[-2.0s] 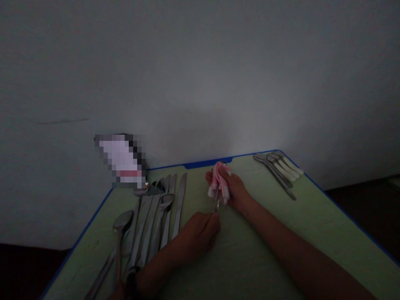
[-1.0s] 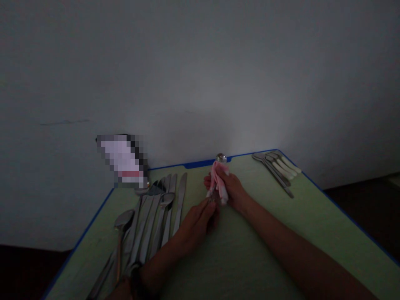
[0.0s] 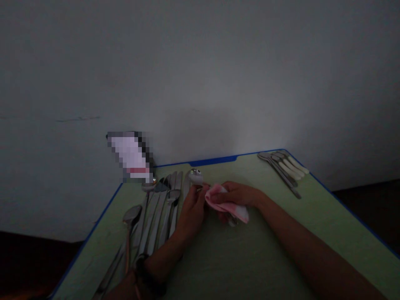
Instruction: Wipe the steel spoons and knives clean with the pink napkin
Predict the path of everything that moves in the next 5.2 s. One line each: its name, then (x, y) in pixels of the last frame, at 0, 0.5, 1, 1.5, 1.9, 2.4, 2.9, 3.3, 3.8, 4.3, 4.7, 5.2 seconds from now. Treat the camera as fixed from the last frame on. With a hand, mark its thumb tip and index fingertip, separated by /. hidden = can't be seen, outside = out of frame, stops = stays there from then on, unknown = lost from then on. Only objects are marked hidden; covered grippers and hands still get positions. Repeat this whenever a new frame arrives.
pink and white napkin: (226, 205) (228, 202) (229, 191) (232, 183) (227, 170) (228, 181) stops
round steel soup spoon: (211, 195) (201, 190) (195, 185) (199, 189) (198, 189) (214, 175) (238, 170) (234, 177) (277, 178) (281, 179) (235, 180) (236, 182)
left hand: (208, 187)/(210, 191) (194, 181)/(197, 190) (191, 180)/(196, 186) (192, 183)/(204, 185) (199, 182)/(206, 186) (214, 192)/(215, 186) (220, 201)/(224, 200) (219, 202)/(225, 202) (221, 204)/(225, 204) (223, 204)/(227, 203) (228, 207)/(229, 216) (222, 197)/(219, 214)
right hand: (213, 200)/(219, 209) (216, 197)/(220, 207) (220, 180)/(222, 190) (222, 172)/(221, 181) (222, 171)/(224, 157) (218, 177)/(215, 174) (238, 158)/(235, 165) (225, 165)/(221, 174) (258, 163)/(257, 151) (256, 154)/(253, 157) (241, 153)/(238, 152) (230, 185)/(224, 184)

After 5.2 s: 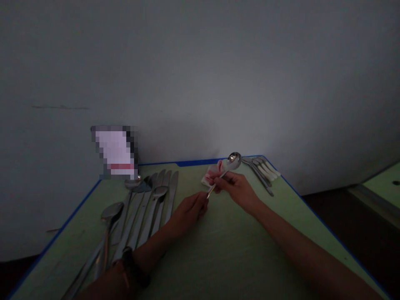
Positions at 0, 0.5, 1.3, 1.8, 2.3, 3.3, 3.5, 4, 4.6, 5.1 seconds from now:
pink and white napkin: (212, 176) (212, 176) (212, 176) (212, 176) (212, 176) (212, 176) (209, 178) (204, 182) (200, 179) (198, 177)
round steel soup spoon: (223, 174) (227, 178) (264, 167) (260, 167) (259, 168) (260, 173) stops
round steel soup spoon: (128, 203) (128, 203) (128, 203) (128, 203) (128, 203) (128, 203) (128, 203) (128, 203) (120, 211) (120, 210)
left hand: (208, 193)/(204, 210) (206, 193)/(203, 210) (213, 200)/(216, 200) (214, 201)/(217, 205) (214, 202)/(217, 206) (212, 201)/(211, 209) (210, 200)/(207, 208) (139, 180)/(132, 180) (133, 200)/(128, 203) (134, 198)/(125, 206)
right hand: (216, 181)/(211, 181) (226, 179)/(221, 176) (262, 164)/(266, 169) (254, 163)/(254, 160) (253, 165)/(254, 163) (226, 165)/(225, 164) (211, 178)/(211, 170) (210, 183)/(208, 172) (205, 175)/(206, 170) (202, 170)/(205, 167)

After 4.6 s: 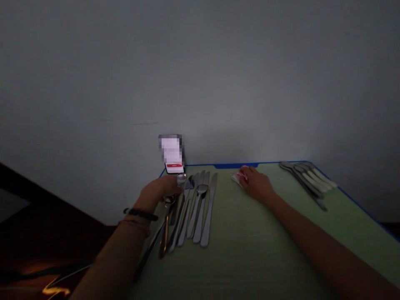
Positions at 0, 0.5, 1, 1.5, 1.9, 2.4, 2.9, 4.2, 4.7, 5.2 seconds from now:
pink and white napkin: (239, 178) (238, 175) (238, 175) (238, 174) (239, 172) (247, 168) (248, 167) (252, 177) (250, 189) (254, 182)
round steel soup spoon: (174, 198) (174, 198) (187, 189) (203, 179) (215, 195) (226, 196) (227, 169) (241, 180) (237, 178) (241, 181)
right hand: (241, 176)/(242, 172) (239, 172)/(241, 170) (238, 172)/(241, 170) (239, 171)/(241, 169) (240, 169)/(243, 168) (252, 162)/(257, 157) (251, 162)/(254, 159) (258, 173)/(257, 170) (251, 186)/(246, 175) (257, 176)/(256, 169)

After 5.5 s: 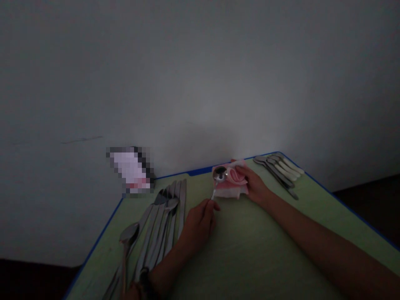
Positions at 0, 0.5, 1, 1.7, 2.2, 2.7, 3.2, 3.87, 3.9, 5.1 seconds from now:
pink and white napkin: (230, 180) (225, 187) (219, 188) (217, 195) (227, 185) (227, 178) (226, 178) stops
round steel soup spoon: (214, 194) (208, 193) (201, 190) (201, 189) (211, 192) (213, 193) (215, 196) stops
left hand: (214, 201)/(218, 212) (210, 198)/(214, 207) (203, 196)/(210, 202) (203, 196)/(208, 189) (211, 200)/(215, 212) (212, 203)/(218, 209) (213, 204)/(219, 209) (215, 206)/(220, 215) (215, 206)/(220, 214) (214, 206)/(220, 206)
right hand: (236, 169)/(232, 163) (230, 178)/(226, 170) (223, 191)/(220, 181) (221, 191)/(217, 190) (231, 175)/(232, 176) (231, 179)/(225, 179) (229, 179)/(223, 179) (224, 181)/(220, 179) stops

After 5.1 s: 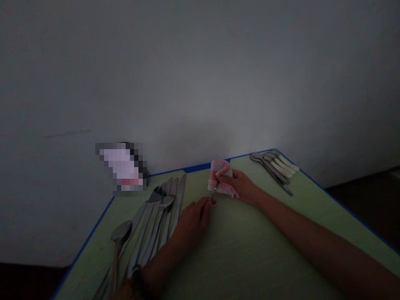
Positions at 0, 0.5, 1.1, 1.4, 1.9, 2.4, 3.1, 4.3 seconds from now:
round steel soup spoon: (212, 195) (214, 195) (215, 194) (216, 195) (216, 195) (217, 195) (216, 196) (231, 198)
left hand: (210, 204)/(216, 204) (211, 204)/(217, 205) (211, 206)/(216, 208) (212, 207)/(217, 210) (212, 206)/(216, 210) (213, 207)/(216, 212) (212, 207)/(217, 211) (219, 212)/(216, 220)
right hand: (221, 178)/(219, 176) (222, 172)/(220, 172) (227, 167)/(222, 170) (222, 175)/(221, 173) (225, 174)/(222, 171) (225, 167)/(221, 171) (224, 176)/(221, 173) (230, 163)/(224, 167)

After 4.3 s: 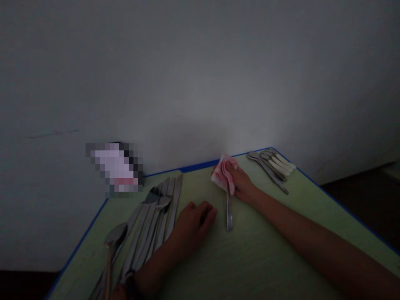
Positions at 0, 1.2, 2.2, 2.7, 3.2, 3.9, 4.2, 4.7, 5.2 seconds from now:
pink and white napkin: (224, 173) (223, 175) (222, 179) stops
round steel soup spoon: (228, 197) (213, 194) (213, 196) (216, 199) (217, 200) (214, 198) stops
left hand: (216, 211)/(213, 220) (212, 208)/(212, 201) (208, 216)/(217, 222) (213, 226)/(219, 231) (215, 226)/(222, 231) (211, 219)/(217, 227) (214, 223)/(219, 229) (211, 217)/(217, 225) (211, 223)/(217, 232)
right hand: (226, 162)/(221, 166) (222, 166)/(219, 169) (219, 170)/(215, 174) (217, 178)/(215, 170) (222, 167)/(216, 182) (216, 175)/(214, 173) unknown

